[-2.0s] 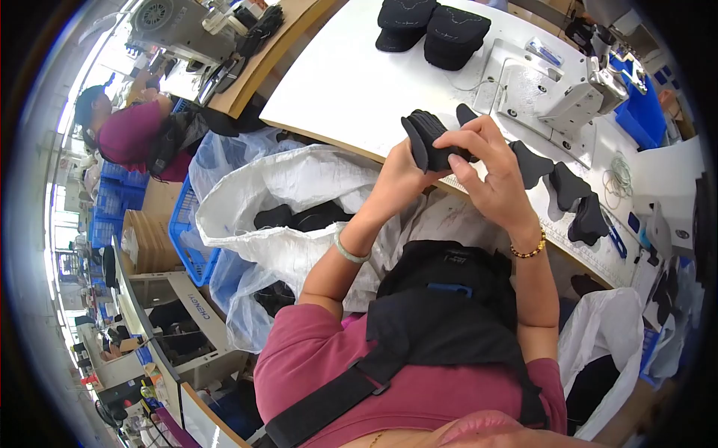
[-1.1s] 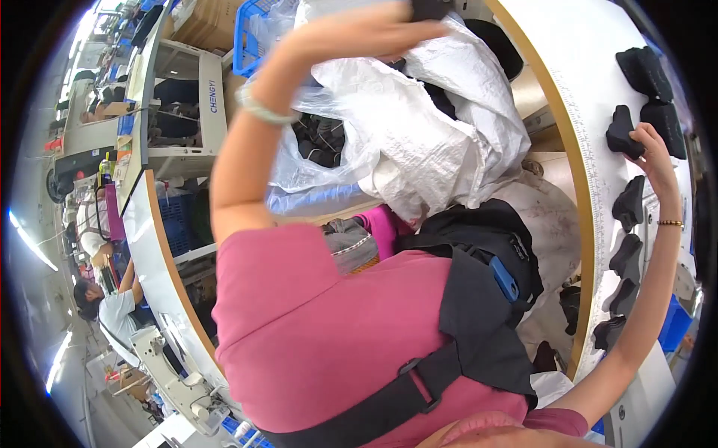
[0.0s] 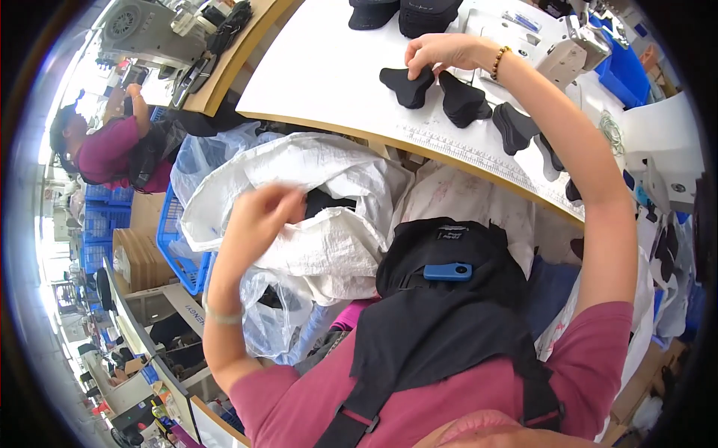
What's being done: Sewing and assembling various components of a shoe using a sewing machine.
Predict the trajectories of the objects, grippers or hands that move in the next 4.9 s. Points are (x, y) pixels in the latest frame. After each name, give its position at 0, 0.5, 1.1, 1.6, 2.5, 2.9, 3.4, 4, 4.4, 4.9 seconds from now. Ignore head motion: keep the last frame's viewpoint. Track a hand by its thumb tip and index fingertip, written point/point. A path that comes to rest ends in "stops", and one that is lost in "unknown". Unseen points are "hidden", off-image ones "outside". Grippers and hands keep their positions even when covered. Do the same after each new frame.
stack of small black fabric pads: (406, 85) (410, 55) (618, 71) hidden hidden hidden hidden hidden hidden hidden
stack of small black fabric pads: (462, 101) (462, 101) (466, 102) (457, 109) (450, 85) outside hidden hidden hidden hidden
stack of small black fabric pads: (514, 127) (514, 127) (514, 127) (514, 127) (514, 127) (514, 127) (514, 127) (514, 127) (526, 134) (507, 135)
left hand: (296, 197)/(299, 200) (361, 28)/(396, 17) (444, 95)/(434, 76) (453, 112)/(438, 90) (451, 88)/(437, 82) outside outside (492, 114)/(488, 96) (522, 135)/(518, 106) (511, 142)/(487, 107)
right hand: (408, 77)/(408, 67) (437, 68)/(425, 33) (623, 61)/(630, 66) (580, 19)/(587, 11) (600, 32)/(602, 23) (596, 28)/(601, 23) (624, 45)/(628, 42) (613, 47)/(618, 43) (643, 86)/(645, 90) (551, 132)/(553, 114)

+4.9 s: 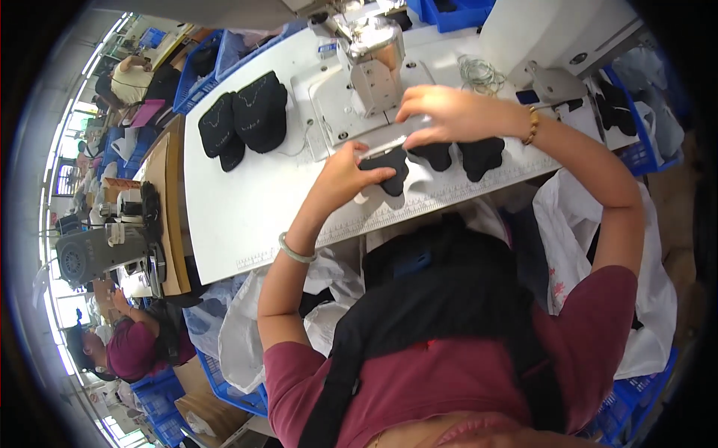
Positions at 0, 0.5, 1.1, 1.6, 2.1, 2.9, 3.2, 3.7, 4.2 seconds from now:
stack of small black fabric pads: (387, 170) (371, 159) outside (441, 4) (445, 14) (399, 17) stops
pile of pale rubber bands: (480, 75) (480, 75) (480, 75) (480, 75) (480, 75) (480, 75) (473, 76) (481, 91) (501, 115)
left hand: (393, 175)/(360, 153) (370, 167)/(360, 155) (363, 132)/(365, 132) (352, 140)/(355, 141) (356, 136)/(360, 139) (438, 153)/(412, 131) (438, 154)/(409, 140) (446, 152)/(414, 134) (444, 153)/(418, 135)
right hand: (411, 146)/(406, 122) (375, 162)/(379, 130) outside outside outside (484, 127)/(502, 123) (479, 94)/(461, 55) (486, 87)/(474, 71) (503, 102)/(495, 94)

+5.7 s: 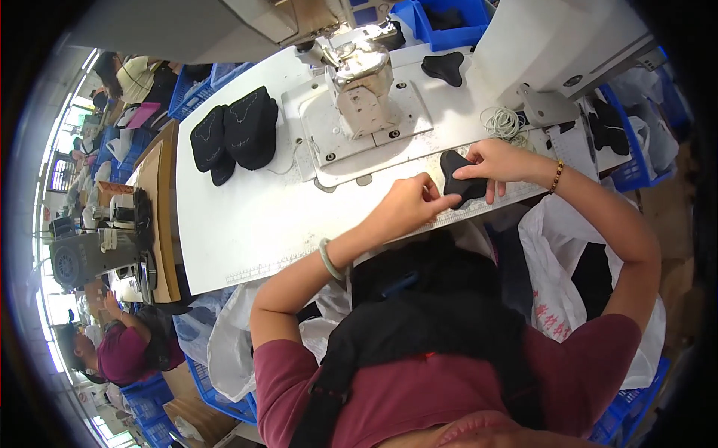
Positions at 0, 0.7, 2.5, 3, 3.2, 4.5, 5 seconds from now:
stack of small black fabric pads: (462, 178) (459, 194) (458, 112) stops
stack of stitched black shoe tongues: (251, 129) (251, 129) (247, 134) (386, 190) (421, 196) (382, 199) (382, 199)
pale rubber band loop: (285, 166) (285, 166) (285, 166) (285, 166) (284, 163) (277, 136) (306, 153)
left hand: (452, 201)/(430, 201) (457, 225)/(438, 211) (215, 138)/(216, 146) (230, 144)/(218, 136) (306, 174)/(303, 160) (258, 140)/(267, 145) (276, 145)/(290, 146)
right hand: (456, 177)/(472, 178) (458, 201)/(471, 195) (240, 129)/(254, 127) (398, 195)/(388, 174) (431, 189)/(422, 178) (373, 167)/(362, 139) (333, 162)/(333, 169)

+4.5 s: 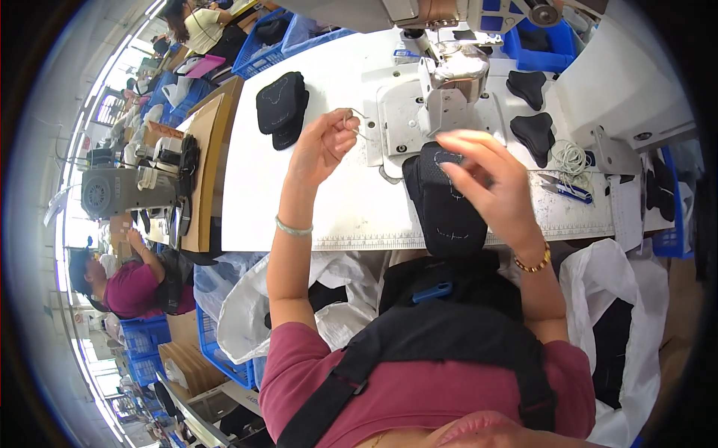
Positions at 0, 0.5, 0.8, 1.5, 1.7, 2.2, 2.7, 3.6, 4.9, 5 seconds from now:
pale rubber band loop: (355, 114) (386, 139) (411, 147) (428, 150) (425, 148) (418, 140) (425, 131) (421, 140) (415, 132) (423, 125)
left hand: (334, 113)/(342, 120) (354, 123)/(368, 127) (378, 142)/(372, 125) (418, 160)/(421, 148) (414, 153)/(413, 147) (409, 145)/(407, 141) (416, 139)/(421, 140) (408, 135)/(416, 137) (413, 130)/(415, 134) (416, 130)/(422, 134)
right hand: (450, 170)/(445, 139) (411, 154)/(407, 161) (423, 150)/(424, 157) (435, 158)/(432, 156) (439, 159)/(437, 149) (431, 153)/(431, 134) (459, 133)/(448, 130) (435, 149)/(439, 138) (451, 132)/(445, 121) (441, 129)/(436, 126)

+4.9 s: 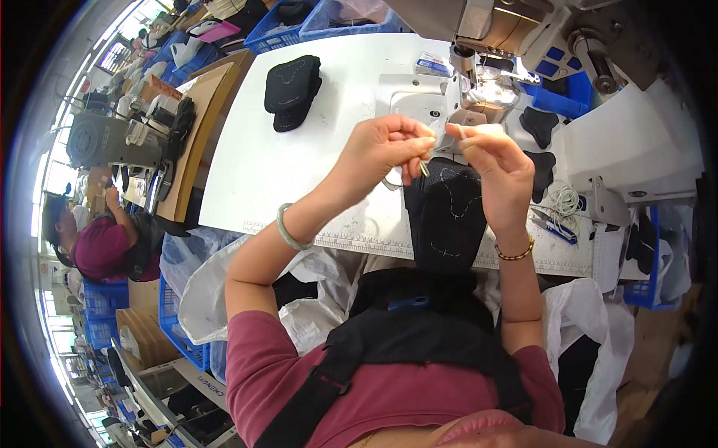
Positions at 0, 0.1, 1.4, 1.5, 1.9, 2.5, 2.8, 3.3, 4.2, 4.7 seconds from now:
pale rubber band loop: (433, 143) (443, 138) (422, 153) (416, 154) (421, 151) (422, 141) (428, 143) (433, 131) (428, 120) (429, 120)
left hand: (428, 140)/(427, 144) (433, 141)/(436, 146) (414, 152)/(414, 154) (410, 155)/(409, 159) (413, 154)/(412, 160) (418, 148)/(416, 149) (420, 149)/(419, 148) (417, 131)/(428, 129) (423, 136)/(426, 125) (423, 128)/(426, 129)
right hand: (468, 151)/(465, 139) (458, 146)/(455, 142) (430, 158)/(433, 149) (427, 158)/(429, 150) (427, 154)/(430, 144) (432, 156)/(439, 148) (438, 150)/(439, 144) (442, 138)/(440, 132) (436, 134)/(432, 120) (432, 131)/(440, 122)

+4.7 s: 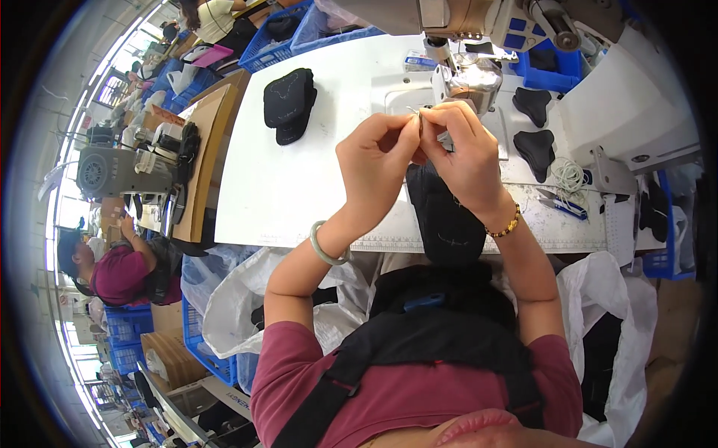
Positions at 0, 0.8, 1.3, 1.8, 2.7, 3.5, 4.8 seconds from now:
pale rubber band loop: (418, 114) (425, 117) (434, 118) (431, 124) (445, 130) (439, 135) (463, 138)
left hand: (413, 123)/(417, 124) (412, 111)/(420, 120) (423, 120)/(429, 129) (418, 121)/(424, 132) (426, 134)/(429, 145) (432, 147)/(432, 150) (440, 160)/(438, 164)
right hand: (423, 125)/(428, 115) (429, 124)/(434, 114) (440, 120)/(438, 115) (450, 125)/(445, 122) (469, 121)/(463, 118) (456, 138)/(446, 127) (512, 118)/(498, 115)

